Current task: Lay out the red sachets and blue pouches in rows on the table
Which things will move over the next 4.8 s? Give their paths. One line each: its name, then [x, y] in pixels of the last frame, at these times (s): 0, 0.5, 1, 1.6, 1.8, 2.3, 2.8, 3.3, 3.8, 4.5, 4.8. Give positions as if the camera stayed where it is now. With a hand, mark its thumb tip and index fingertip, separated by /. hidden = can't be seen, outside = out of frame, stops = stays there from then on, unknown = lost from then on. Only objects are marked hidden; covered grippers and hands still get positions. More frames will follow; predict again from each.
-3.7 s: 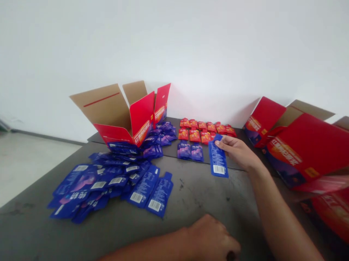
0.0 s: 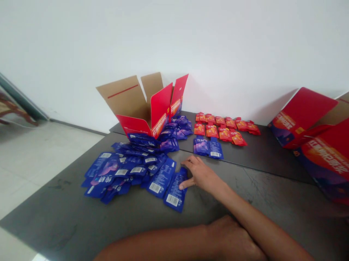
blue pouch: [177, 191] [181, 185] [249, 148] [252, 161] [262, 181] [233, 179] [229, 170] [242, 156] [230, 156] [230, 154] [229, 154]
left hand: outside outside outside [261, 260]/[252, 253] [246, 200]/[244, 200] [235, 187]/[235, 187] [231, 186]/[229, 177] [245, 202]/[237, 177] [257, 220]/[256, 213] [261, 229]/[259, 225] [261, 230]/[259, 224]
right hand: [180, 191]/[181, 166] [186, 179]/[187, 166] [255, 142]/[254, 149] [252, 149]/[249, 152] [255, 163]/[252, 162] [250, 171]/[244, 159] [229, 184]/[233, 160] [243, 152]/[241, 155] [233, 154]/[234, 150] [230, 159]/[231, 155] [230, 160]/[228, 156]

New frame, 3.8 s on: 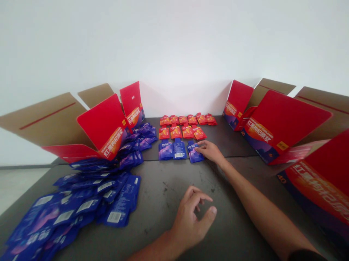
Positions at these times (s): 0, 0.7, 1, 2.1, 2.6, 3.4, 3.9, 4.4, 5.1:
blue pouch: [122, 204] [122, 204] [122, 204] [122, 204] [119, 210] [125, 191] [223, 200] [214, 190] [195, 168]
left hand: [212, 210]/[212, 202] [217, 216]/[216, 212] [217, 217]/[216, 212] outside/[227, 260] unknown
right hand: [195, 149]/[196, 145] [192, 156]/[193, 151] [192, 156]/[191, 152] [129, 224]/[121, 205] [130, 217]/[120, 199] [138, 176]/[136, 177] [216, 188]/[203, 178] [199, 173]/[199, 166] [206, 179]/[204, 181]

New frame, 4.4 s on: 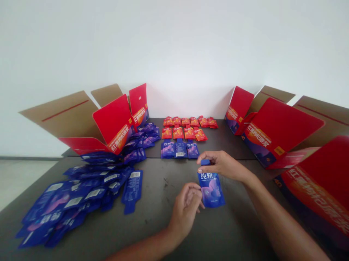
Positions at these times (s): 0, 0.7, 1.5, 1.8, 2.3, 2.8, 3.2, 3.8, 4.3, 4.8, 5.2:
blue pouch: [211, 186] [194, 166] [194, 150] stops
blue pouch: [133, 188] [133, 188] [133, 188] [133, 188] [133, 188] [133, 188] [133, 188] [134, 189] [139, 187] [197, 149] [220, 142]
left hand: [201, 190]/[201, 191] [190, 182]/[195, 183] [206, 197]/[204, 197] [208, 198]/[205, 199] [209, 199]/[206, 202] [210, 201]/[206, 204] [211, 202]/[207, 205] [224, 251]/[228, 248] [226, 254]/[228, 250] outside/[218, 252] outside/[213, 250]
right hand: [198, 171]/[198, 165] [204, 176]/[203, 178] [198, 150]/[198, 154] [198, 151]/[198, 149] [198, 151]/[198, 148] [198, 150]/[197, 149] [201, 148]/[201, 147] [130, 197]/[136, 171] [134, 192]/[141, 172] [196, 149]/[199, 150] [216, 144]/[216, 141]

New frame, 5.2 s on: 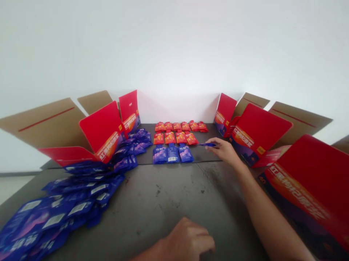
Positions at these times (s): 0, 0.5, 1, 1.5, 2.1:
blue pouch: [209, 145] [204, 156] [201, 156] stops
right hand: [205, 147]/[206, 145] [208, 157]/[203, 157] [205, 158]/[200, 153] [199, 165]/[195, 159] [199, 164]/[195, 158]

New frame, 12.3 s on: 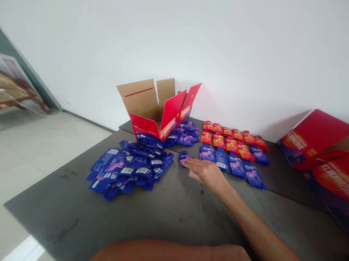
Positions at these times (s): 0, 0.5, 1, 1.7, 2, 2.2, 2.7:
blue pouch: [185, 159] [196, 188] [204, 190] [265, 177] [257, 173] [254, 173] [252, 173]
right hand: [189, 173]/[180, 165] [199, 191]/[206, 180] [205, 192]/[206, 194] [267, 177]/[259, 180] [260, 173]/[256, 176] [258, 172]/[256, 178] [255, 173]/[260, 172]

